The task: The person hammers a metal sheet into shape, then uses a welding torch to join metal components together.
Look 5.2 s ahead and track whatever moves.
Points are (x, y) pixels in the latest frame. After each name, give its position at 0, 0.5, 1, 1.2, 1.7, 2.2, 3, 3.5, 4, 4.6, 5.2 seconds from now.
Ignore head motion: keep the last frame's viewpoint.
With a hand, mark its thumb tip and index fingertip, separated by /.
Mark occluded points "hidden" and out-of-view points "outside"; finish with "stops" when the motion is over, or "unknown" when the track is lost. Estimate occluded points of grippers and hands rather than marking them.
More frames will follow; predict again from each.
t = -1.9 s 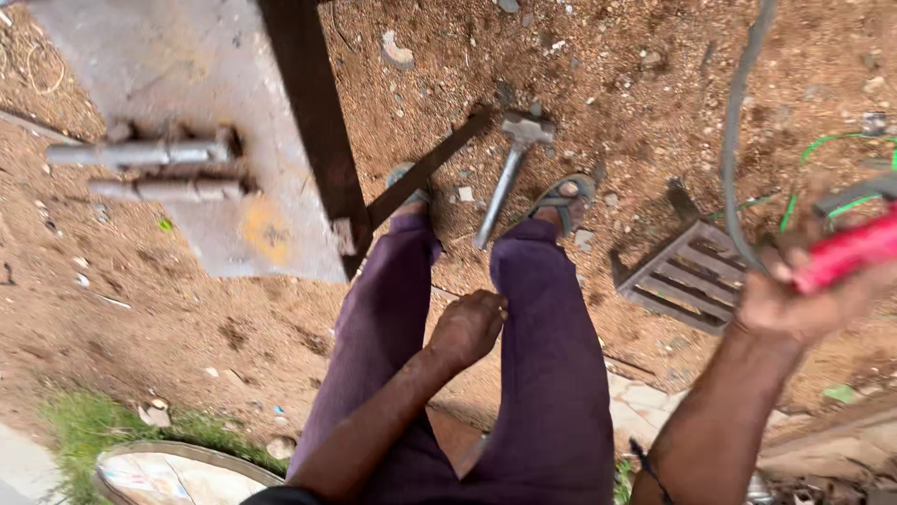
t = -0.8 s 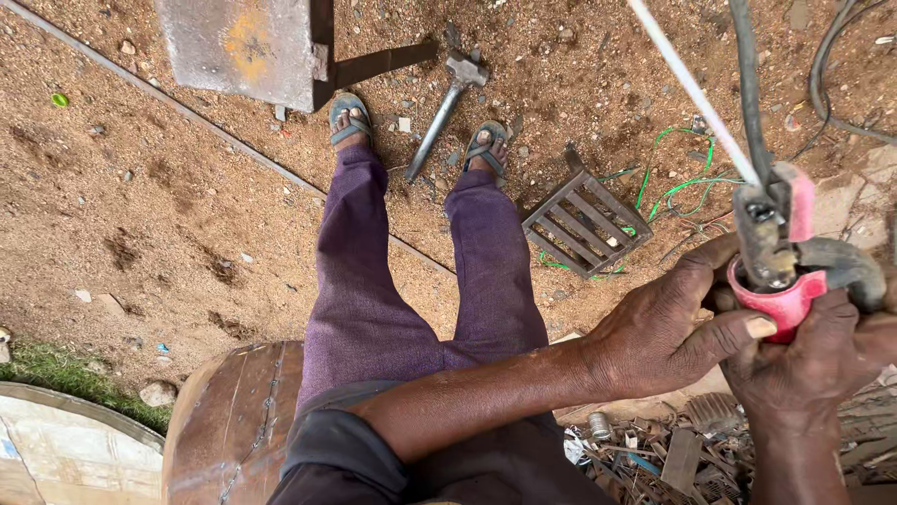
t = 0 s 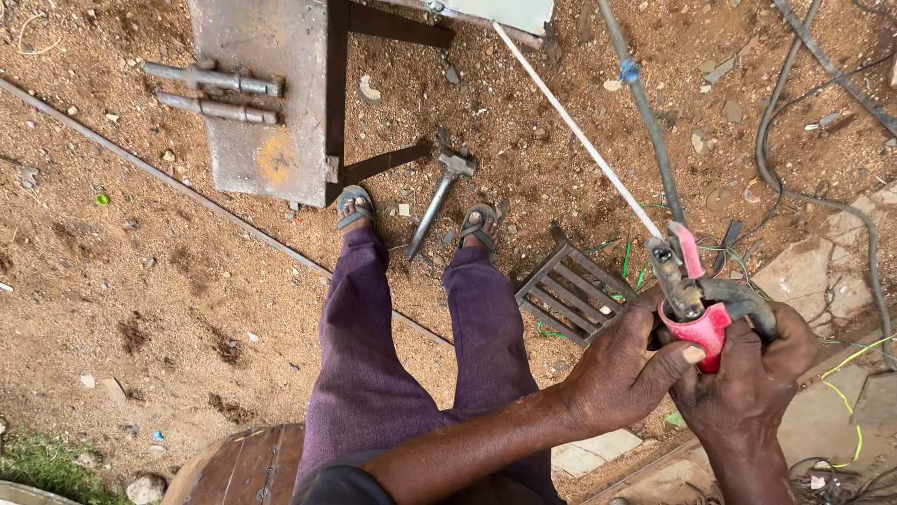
red welding electrode holder with rod: (690, 309) (747, 274) (694, 302) (697, 305) (697, 302) (699, 300) (707, 303) (705, 297) (709, 295) (713, 286) (790, 306)
left hand: (692, 355)/(675, 287) (731, 361)/(705, 286) (705, 357)/(684, 281) (709, 355)/(682, 280) (711, 356)/(686, 284) (711, 355)/(694, 282) (721, 359)/(701, 290) (720, 350)/(698, 283) (724, 350)/(704, 284) (728, 345)/(702, 270) (795, 370)/(760, 277)
right hand: (675, 331)/(725, 311) (708, 312)/(727, 299) (668, 323)/(718, 296) (668, 324)/(720, 296) (672, 323)/(720, 298) (674, 323)/(723, 294) (679, 323)/(734, 299) (679, 319)/(734, 295) (687, 316)/(740, 295) (691, 312)/(745, 286) (746, 337)/(795, 317)

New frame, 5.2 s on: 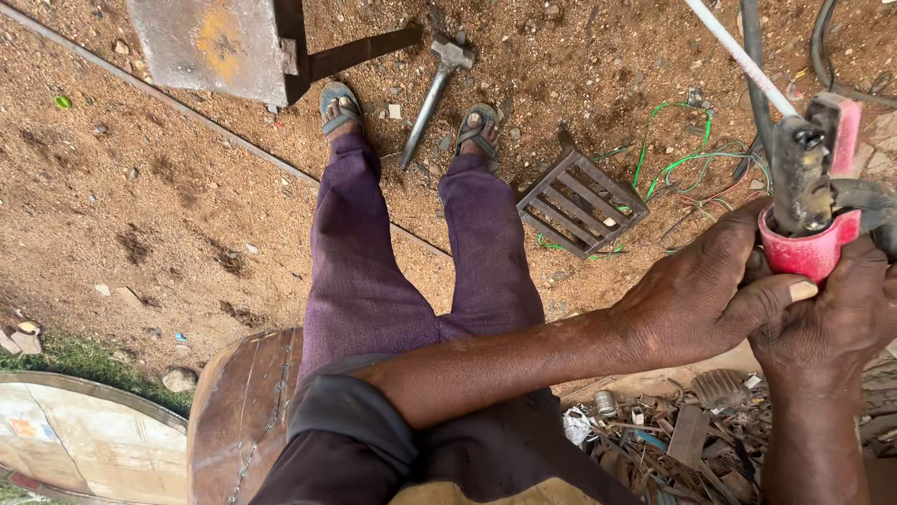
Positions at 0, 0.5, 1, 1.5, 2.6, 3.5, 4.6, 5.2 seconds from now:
red welding electrode holder with rod: (805, 224) (765, 217) (764, 215) (767, 214) (770, 212) (786, 215) (768, 203) (765, 198)
left hand: (793, 293)/(778, 191) (762, 283)/(749, 204) (761, 280)/(751, 203) (763, 278)/(753, 196) (766, 280)/(749, 197) (777, 282)/(764, 210) (770, 270)/(754, 198) (770, 265)/(752, 192)
right hand: (748, 257)/(808, 236) (735, 243)/(795, 231) (727, 242)/(795, 217) (732, 244)/(799, 219) (734, 245)/(802, 221) (744, 240)/(808, 224) (726, 235)/(798, 203) (725, 232)/(796, 200)

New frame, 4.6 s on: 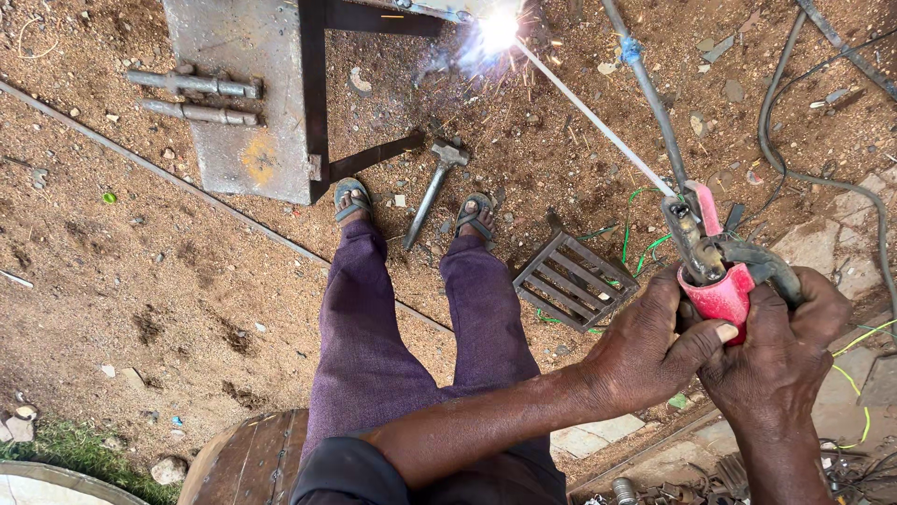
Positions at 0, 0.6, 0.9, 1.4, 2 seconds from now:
red welding electrode holder with rod: (711, 275) (708, 271) (783, 284) (698, 274) (609, 216)
left hand: (726, 334)/(705, 271) (726, 330)/(703, 265) (698, 346)/(677, 273) (444, 353)/(433, 329) (341, 336)/(336, 319)
right hand: (693, 304)/(746, 274) (691, 301)/(744, 272) (727, 288)/(769, 274) (683, 245)/(683, 250) (619, 303)/(632, 295)

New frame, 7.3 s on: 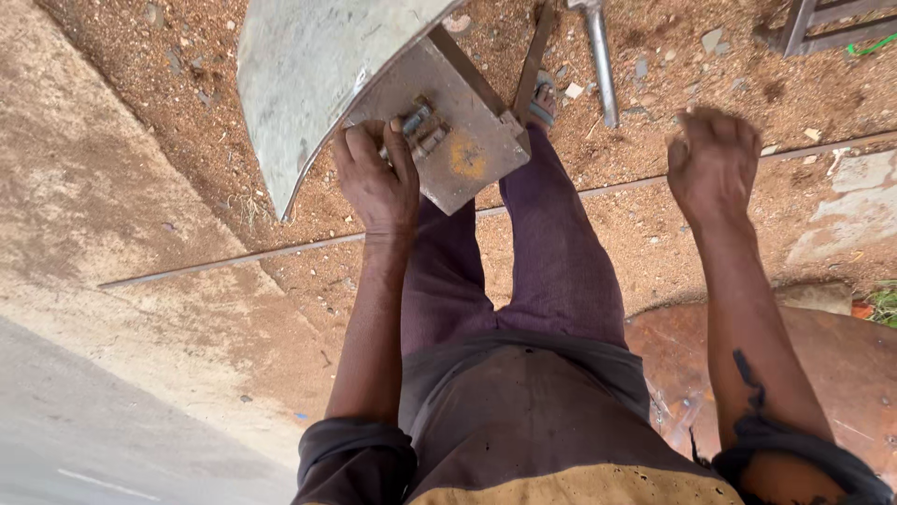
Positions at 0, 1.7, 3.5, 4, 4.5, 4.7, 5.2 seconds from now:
curved gray metal sheet: (320, 70) (309, 182) (243, 68) (277, 45) outside stops
left hand: (388, 119)/(379, 128) (281, 167)/(291, 150) (269, 175)/(228, 218) unknown
right hand: (673, 132)/(681, 110) (687, 199)/(660, 204) unknown

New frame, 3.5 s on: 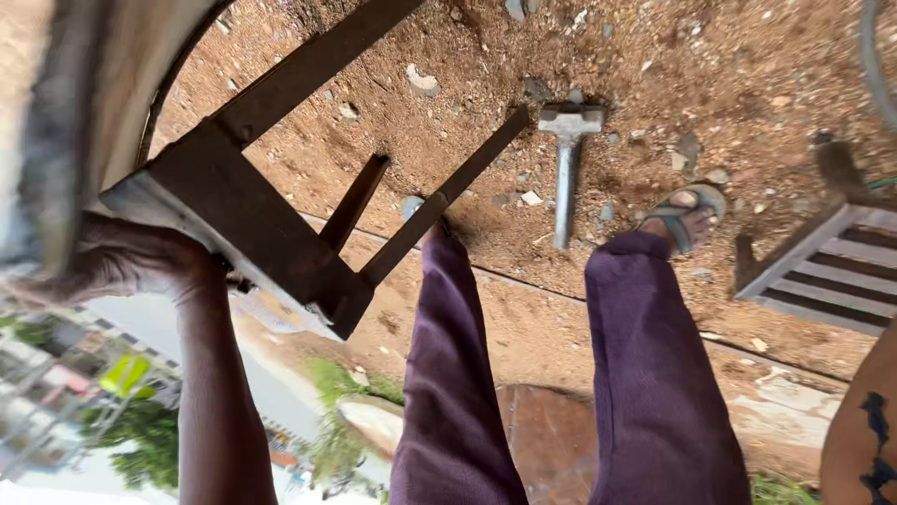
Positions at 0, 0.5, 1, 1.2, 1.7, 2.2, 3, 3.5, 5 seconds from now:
curved gray metal sheet: (91, 91) (91, 117) (92, 164) stops

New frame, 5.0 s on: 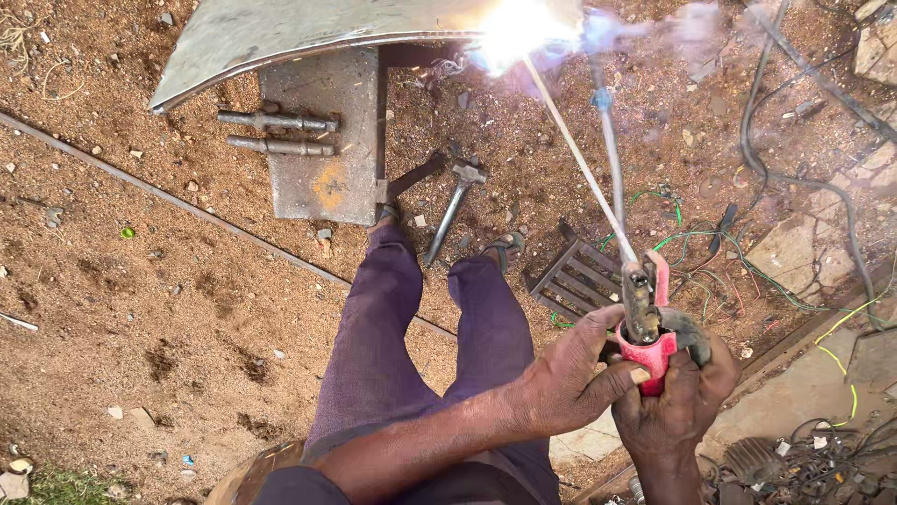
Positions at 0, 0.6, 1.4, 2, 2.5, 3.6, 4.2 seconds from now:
red welding electrode holder with rod: (645, 337) (644, 330) (642, 326) (611, 324) (580, 304) (574, 295) (577, 291)
left hand: (635, 378)/(629, 303) (635, 369)/(625, 301) (635, 368)/(628, 299) (607, 369)/(593, 294) (576, 354)/(553, 278) (576, 344)/(552, 274) (577, 342)/(556, 274)
right hand: (621, 356)/(670, 337) (613, 356)/(667, 328) (616, 352)/(670, 324) (591, 339)/(642, 318) (561, 330)/(612, 301) (558, 326)/(609, 298) (562, 320)/(608, 290)

